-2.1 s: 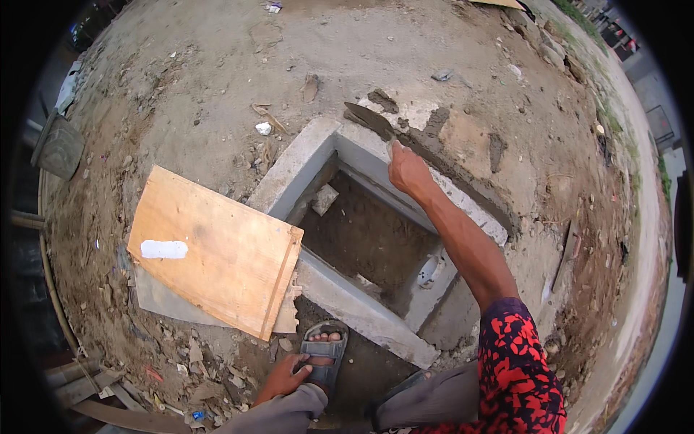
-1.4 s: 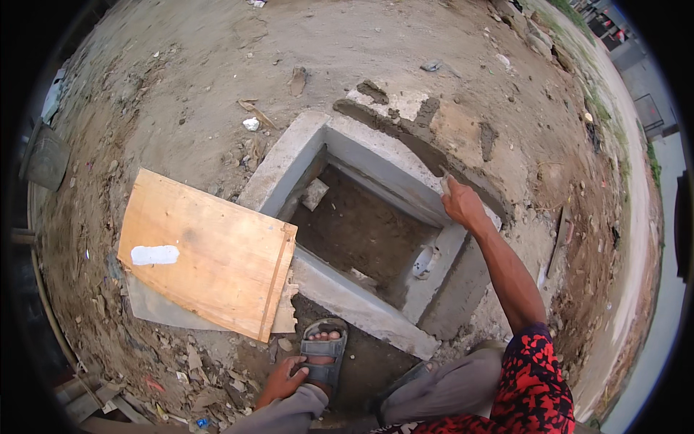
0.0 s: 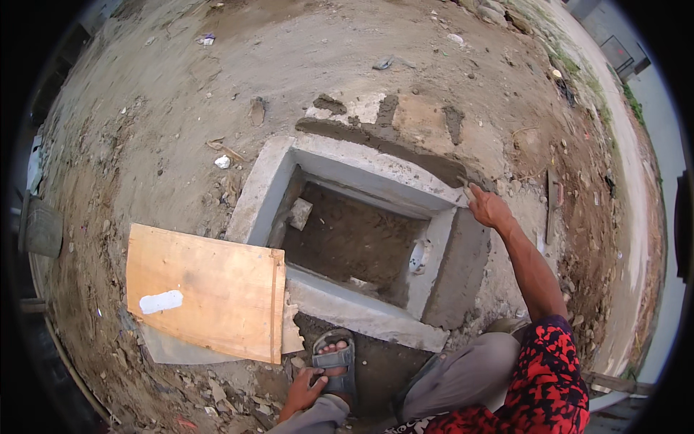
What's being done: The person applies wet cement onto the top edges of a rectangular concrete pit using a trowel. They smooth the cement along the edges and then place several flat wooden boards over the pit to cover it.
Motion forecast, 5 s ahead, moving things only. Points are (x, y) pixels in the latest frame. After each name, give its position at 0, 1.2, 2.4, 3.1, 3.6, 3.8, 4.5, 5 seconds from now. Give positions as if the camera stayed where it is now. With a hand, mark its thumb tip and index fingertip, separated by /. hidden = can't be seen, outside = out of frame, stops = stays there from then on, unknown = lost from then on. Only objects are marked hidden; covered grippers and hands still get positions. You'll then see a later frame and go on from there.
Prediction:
metal trowel with wooden handle: (453, 177) (358, 116) (404, 124) (468, 131) (473, 166) (486, 172) (500, 196) (510, 206)
right hand: (469, 202)/(471, 186) (367, 130)/(361, 132) (424, 136)/(424, 138) (491, 133)/(488, 141) (491, 168)/(487, 174) (503, 183)/(499, 186) (508, 214)/(505, 213) (525, 232)/(520, 219)

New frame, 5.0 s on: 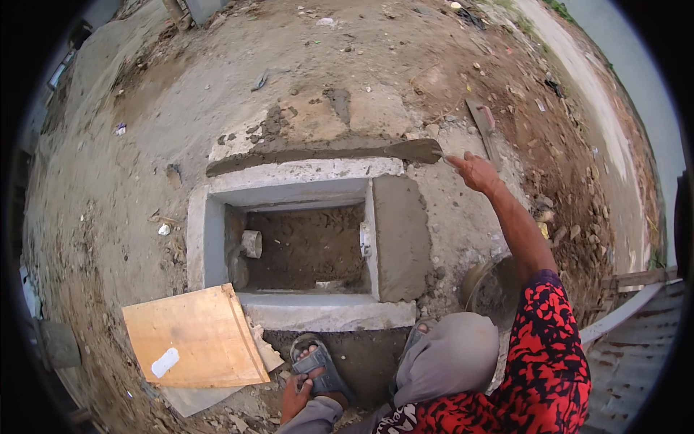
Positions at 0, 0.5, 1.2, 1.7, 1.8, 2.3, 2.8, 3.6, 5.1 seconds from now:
metal trowel with wooden handle: (430, 153) (436, 156) (412, 150) (448, 222) (433, 221) (382, 195) (421, 175) (525, 304) (489, 330)
cement-coated bucket: (493, 289) (493, 289) (493, 289) (493, 289) (493, 289) (493, 289) (493, 289) (493, 289) (506, 310)
left hand: (310, 382)/(305, 378) (309, 384)/(305, 380) (312, 378)/(305, 379) (316, 369)/(304, 370) (316, 369)/(306, 371) (314, 366)/(302, 363) (312, 367)/(299, 373) (343, 319)/(338, 303) (486, 315)/(494, 294)
right hand: (459, 171)/(448, 161) (458, 182)/(454, 168) (428, 180)/(429, 177) (461, 257)/(467, 239) (449, 252)/(454, 233) (394, 217)/(395, 205) (432, 198)/(431, 192) (532, 340)/(537, 326) (488, 363)/(489, 346)

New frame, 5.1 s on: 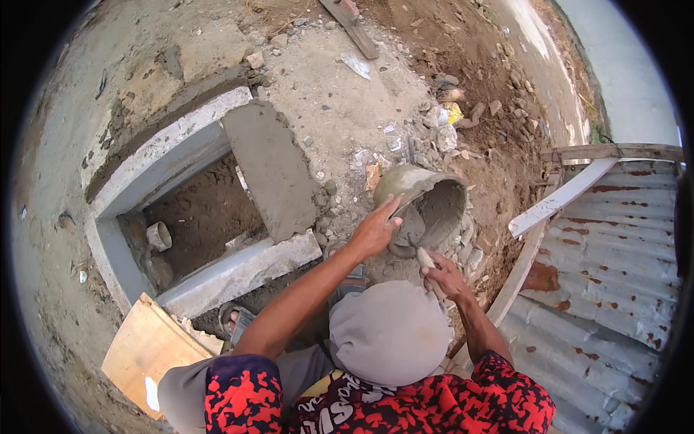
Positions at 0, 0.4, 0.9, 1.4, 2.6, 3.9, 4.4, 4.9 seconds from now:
metal trowel with wooden handle: (413, 234) (432, 194) (297, 92) (276, 106) (295, 143) (260, 229) (207, 277) (197, 318)
cement-coated bucket: (423, 208) (410, 196) (411, 191) (416, 192) (417, 194) (185, 294) (187, 324) (186, 309)
left hand: (398, 221)/(401, 194) (378, 197)/(370, 180) (386, 216)/(376, 192) (390, 214)/(375, 196) (395, 211)/(381, 192) (166, 327)/(154, 295) (171, 353)/(159, 331) (154, 336)/(144, 314)
right hand: (423, 272)/(420, 251) (440, 254)/(436, 224) (290, 130)/(302, 117) (294, 119)/(295, 116) (315, 157)/(316, 152) (326, 249)/(308, 224) (232, 268)/(223, 253) (242, 315)/(216, 305)

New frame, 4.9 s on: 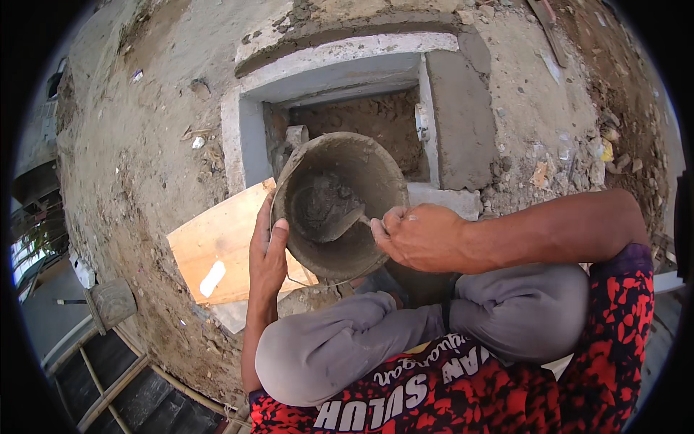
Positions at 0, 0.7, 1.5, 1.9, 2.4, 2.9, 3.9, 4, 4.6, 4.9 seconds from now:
metal trowel with wooden handle: (349, 220) (342, 186) (377, 197) (380, 174) (384, 229) (432, 167) (516, 68) (519, 74) (496, 66) (500, 102)
cement-coated bucket: (340, 206) (345, 202) (354, 193) (358, 197) (356, 209) (348, 195) (349, 196) (349, 196) (352, 191) (351, 189)
left hand: (282, 219)/(276, 193) (296, 204)/(288, 175) (303, 196)/(295, 166) (323, 204)/(314, 170) (324, 221)/(316, 185) (289, 203)/(275, 179) (287, 207)/(277, 184) (288, 208)/(277, 184) (287, 198)/(277, 175) (287, 192)/(276, 170)
right hand: (404, 237)/(379, 216) (408, 213)/(379, 193) (423, 217)/(420, 207) (416, 193)/(412, 179) (434, 243)/(408, 232) (479, 242)/(462, 209) (535, 94)/(526, 93) (535, 100)/(527, 99) (506, 83)/(501, 88) (517, 121)/(516, 125)

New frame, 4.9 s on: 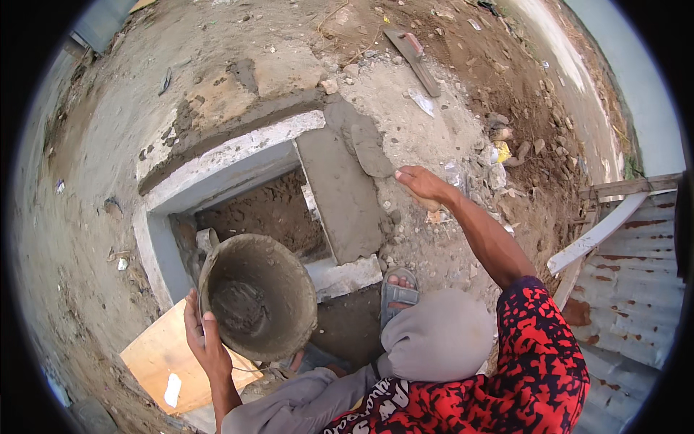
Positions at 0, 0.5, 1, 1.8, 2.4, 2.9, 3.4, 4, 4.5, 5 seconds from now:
metal trowel with wooden handle: (378, 162) (398, 161) (411, 173) (285, 308) (263, 319) (268, 291) (296, 318) (428, 99) (366, 132) (365, 133)
cement-coated bucket: (257, 296) (257, 297) (255, 298) (247, 312) (248, 302) (249, 309) (260, 303) (249, 300) stops
left hand: (205, 313)/(192, 292) (217, 308)/(201, 287) (218, 311)/(204, 290) (210, 322)/(202, 299) (204, 312)/(198, 291) (217, 313)/(205, 290) (229, 313)/(218, 289) (205, 317)/(200, 297) stops
right hand: (398, 175)/(400, 177) (416, 192)/(419, 176) (425, 195)/(428, 185) (334, 307)/(306, 297) (310, 324)/(292, 311) (319, 300)/(295, 284) (348, 323)/(332, 314) (408, 161)/(426, 132) (379, 153)/(380, 146) (376, 143)/(375, 148)

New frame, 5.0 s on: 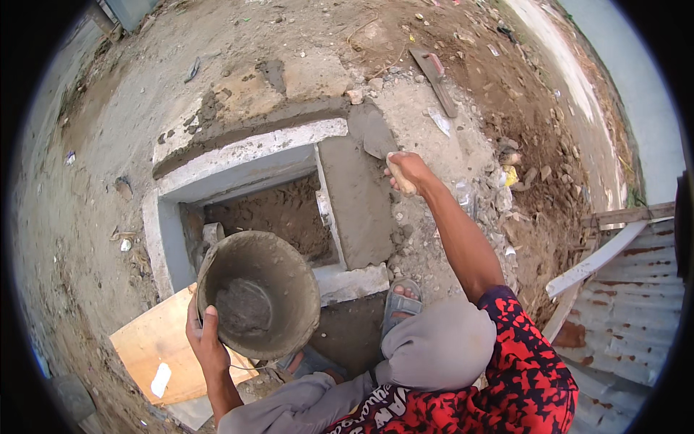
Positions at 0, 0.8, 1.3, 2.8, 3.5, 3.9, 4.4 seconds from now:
metal trowel with wooden handle: (381, 145) (395, 205) (380, 176) (405, 266) (400, 288) (400, 268) (412, 221)
cement-coated bucket: (258, 294) (254, 296) (253, 295) (248, 294) (248, 296) (247, 293) (245, 313)
left hand: (211, 307)/(207, 287) (206, 308)/(203, 288) (204, 306)/(203, 287) (194, 300)/(194, 284) (196, 306)/(192, 291) (182, 299)/(194, 299) (188, 323)/(188, 314)
right hand: (390, 156)/(388, 162) (402, 223)/(400, 220) (401, 185)/(402, 192) (430, 278)/(432, 278) (424, 294)/(428, 292) (412, 298)/(408, 291) (414, 264)/(421, 254)

